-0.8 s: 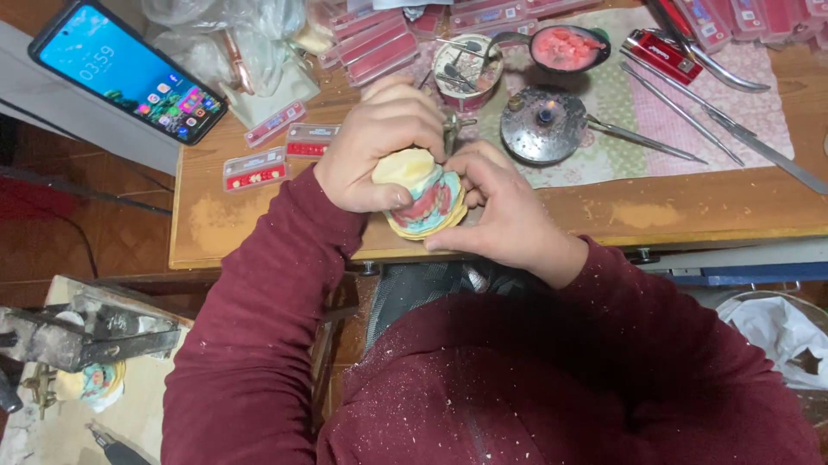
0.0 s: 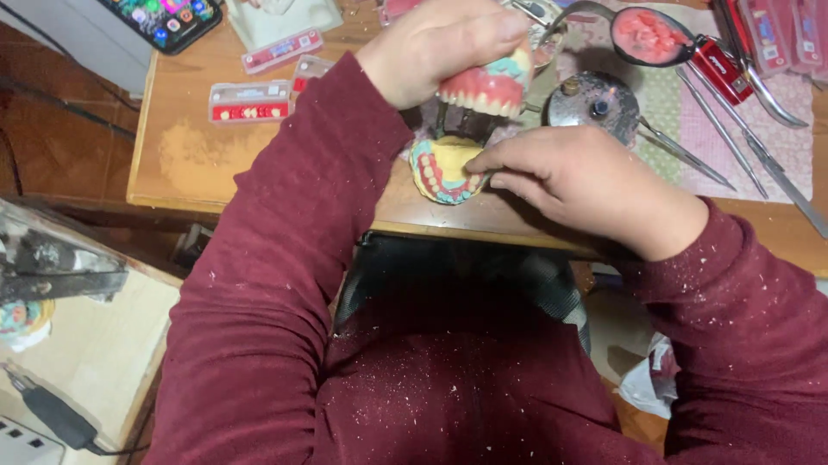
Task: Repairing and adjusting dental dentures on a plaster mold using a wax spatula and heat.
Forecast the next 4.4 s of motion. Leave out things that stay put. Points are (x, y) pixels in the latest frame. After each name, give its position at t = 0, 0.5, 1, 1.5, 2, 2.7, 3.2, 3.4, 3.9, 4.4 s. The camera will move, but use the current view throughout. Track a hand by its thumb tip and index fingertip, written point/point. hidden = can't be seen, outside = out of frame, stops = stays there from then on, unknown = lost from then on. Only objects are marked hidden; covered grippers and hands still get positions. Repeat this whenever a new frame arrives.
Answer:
upper denture on plaster cast: (486, 81) (486, 93) (485, 92) (482, 92) (480, 86) (483, 95) (483, 96) (484, 96) (479, 96) (469, 79)
left hand: (506, 29)/(518, 75) (512, 35)/(481, 75) (510, 35)/(481, 75) (506, 33)/(494, 70) (503, 25)/(477, 65) (501, 36)/(488, 72) (506, 33)/(484, 69) (504, 36)/(485, 69) (493, 42)/(490, 81) (479, 25)/(498, 87)
right hand: (492, 183)/(477, 168) (474, 187)/(466, 194) (476, 181)/(467, 190) (473, 181)/(460, 187) (470, 180)/(458, 186) (477, 186)/(465, 189) (474, 190)/(466, 191) (473, 188)/(465, 190) (478, 185)/(463, 179) (468, 212)/(488, 147)

